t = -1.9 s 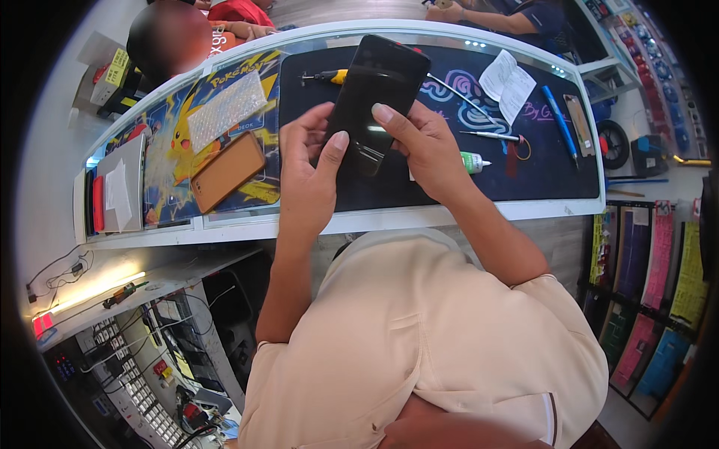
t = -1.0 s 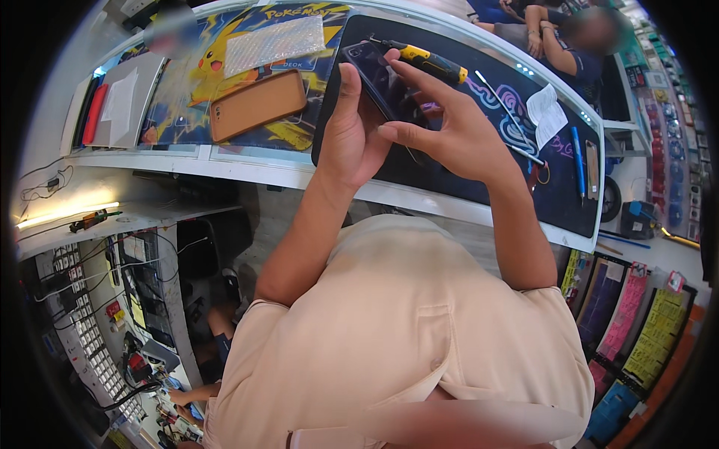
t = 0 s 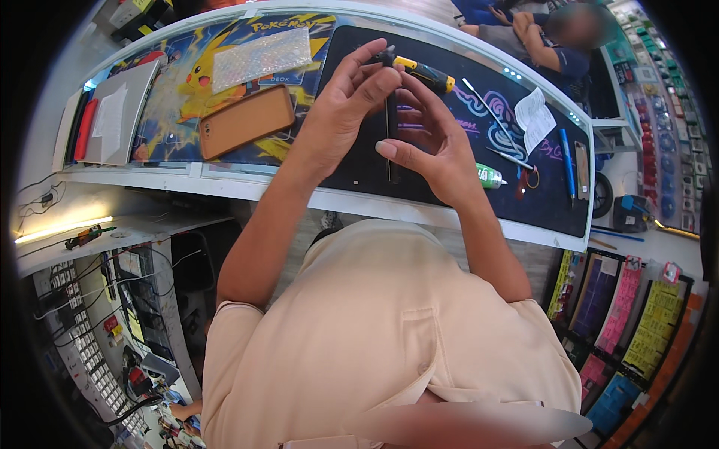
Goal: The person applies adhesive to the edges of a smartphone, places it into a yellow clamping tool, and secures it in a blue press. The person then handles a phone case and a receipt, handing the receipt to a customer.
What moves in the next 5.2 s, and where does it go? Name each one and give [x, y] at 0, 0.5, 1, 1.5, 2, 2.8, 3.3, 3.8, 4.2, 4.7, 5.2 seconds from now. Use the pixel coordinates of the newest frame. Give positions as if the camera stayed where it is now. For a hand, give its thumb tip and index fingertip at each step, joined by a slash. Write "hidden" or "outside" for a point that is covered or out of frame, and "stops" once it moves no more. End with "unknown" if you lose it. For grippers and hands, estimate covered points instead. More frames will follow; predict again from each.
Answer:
black smartphone: [391, 114] [382, 116] [435, 88] [421, 115] [409, 107] [372, 124] [363, 120] [369, 113] [365, 113] [375, 106] [418, 115]
green and white glue tube: [486, 176] [486, 176] [486, 176] [486, 176] [460, 164] [526, 206] [385, 238] [365, 223] [354, 221] [401, 253] [498, 228]
left hand: [389, 71]/[384, 50] [337, 67]/[376, 57] [443, 113]/[427, 53] [430, 131]/[429, 83] [432, 126]/[423, 59] [394, 118]/[384, 57] [393, 116]/[383, 62] [393, 116]/[389, 66] [391, 107]/[387, 59] [387, 122]/[398, 74] [421, 133]/[434, 88]
right hand: [383, 151]/[401, 81] [377, 148]/[394, 80] [403, 134]/[406, 102] [440, 195]/[440, 157] [463, 181]/[470, 155] [552, 178]/[540, 159] [385, 206]/[372, 173] [363, 196]/[353, 187] [353, 191]/[344, 180] [395, 223]/[390, 207] [509, 199]/[477, 185]

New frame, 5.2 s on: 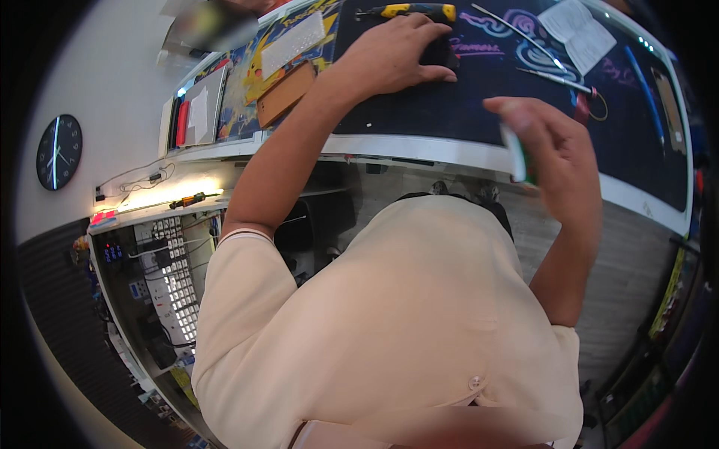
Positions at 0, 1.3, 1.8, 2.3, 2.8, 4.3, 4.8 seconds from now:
black smartphone: [436, 54] [341, 96] [339, 100] [342, 102] [342, 102] [342, 95] [345, 96]
green and white glue tube: [518, 155] [341, 67] [345, 77] [343, 83] [347, 85] [329, 90] [335, 89]
left hand: [445, 71]/[443, 23] [330, 84]/[317, 43] [336, 82]/[317, 45] [343, 84]/[319, 50] [345, 87]/[318, 50] [344, 114]/[330, 73] [346, 112]/[331, 71]
right hand: [520, 110]/[498, 109] [319, 0]/[334, 36] [316, 26]/[338, 46] [317, 32]/[326, 57] [321, 38]/[315, 55] [306, 50]/[312, 63] [310, 47]/[320, 62]

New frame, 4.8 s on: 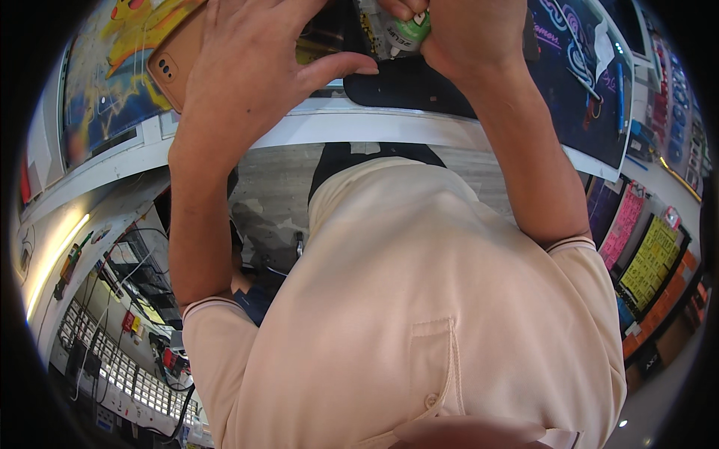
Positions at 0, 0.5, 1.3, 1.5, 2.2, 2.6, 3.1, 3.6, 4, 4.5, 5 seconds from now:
black smartphone: [362, 31] [355, 33] [352, 34] [352, 34] [360, 36] [364, 37] [366, 35] [371, 34] [373, 34] stops
green and white glue tube: [411, 28] [392, 26] [388, 19] [388, 17] [387, 9] outside outside outside outside outside outside
left hand: [353, 59]/outside [353, 67]/outside [361, 68]/outside [368, 71]/outside [357, 66]/outside [355, 68]/outside [356, 65]/outside [360, 65]/outside unknown

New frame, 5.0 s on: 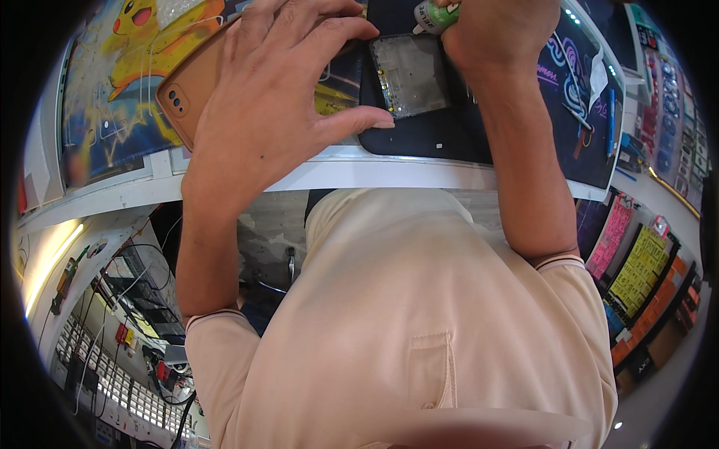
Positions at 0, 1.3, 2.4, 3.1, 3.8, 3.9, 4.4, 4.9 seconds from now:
green and white glue tube: [442, 12] [398, 16] [448, 15] [433, 16] [423, 33] [475, 47] [478, 97] [467, 99]
right hand: outside outside outside outside outside outside/[531, 7] outside/[526, 65] outside/[489, 34]

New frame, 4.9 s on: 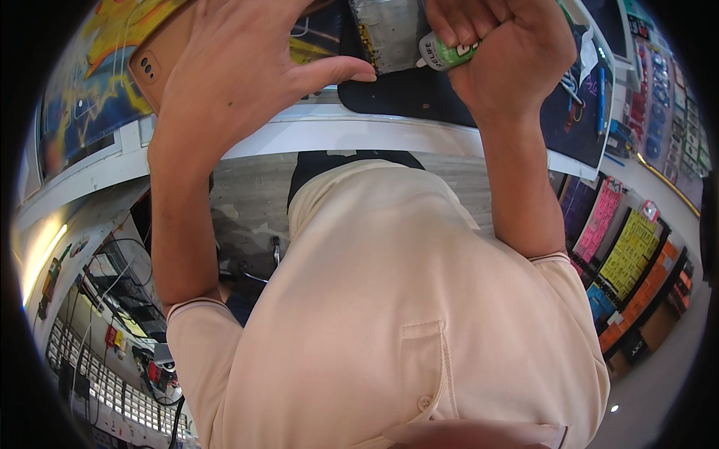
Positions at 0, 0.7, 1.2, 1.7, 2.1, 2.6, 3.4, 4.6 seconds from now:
black smartphone: [373, 36] [373, 32] [489, 28] [461, 27] [469, 29] [477, 29] [476, 27] [483, 22]
green and white glue tube: [456, 49] [478, 32] [580, 135] [578, 137] [575, 130] [579, 133] hidden [576, 120]
left hand: [340, 62]/outside [342, 47]/outside [482, 54]/outside [403, 69]/outside [431, 62]/outside [436, 55]/outside [434, 51]/outside [470, 43]/outside
right hand: outside outside/[541, 10] [623, 115]/[605, 140] [610, 113]/[600, 135] [609, 104]/[599, 129] [613, 105]/[603, 130] unknown

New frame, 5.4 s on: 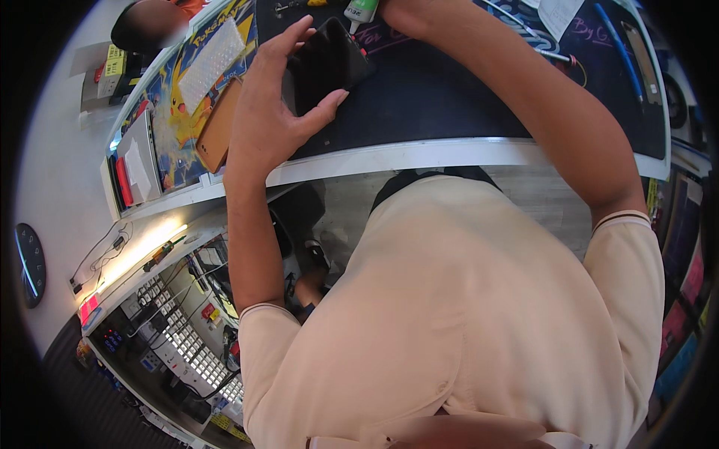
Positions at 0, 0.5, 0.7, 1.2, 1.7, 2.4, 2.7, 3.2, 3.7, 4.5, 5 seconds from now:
black smartphone: [322, 67] [329, 70] [330, 72] [345, 80] [343, 73] [345, 68] [333, 75] [322, 93] [324, 95] [313, 94] [313, 95]
green and white glue tube: [363, 8] outside outside [283, 3] [260, 8] [385, 52] [385, 55] [392, 54] [252, 13] [255, 51] [258, 52]
left hand: [340, 94]/[316, 20] [342, 96]/[316, 27] [340, 102]/[316, 30] [350, 116]/[335, 50] [354, 117]/[343, 67] [351, 112]/[322, 74] [337, 121]/[296, 56] [321, 137]/[288, 80] [324, 141]/[287, 81] [325, 137]/[268, 86] [325, 137]/[270, 86]
right hand: outside outside outside outside outside [388, 88]/[337, 33] [389, 82]/[336, 32] [396, 90]/[345, 32] outside [212, 10]/[236, 26] [216, 11]/[229, 30]

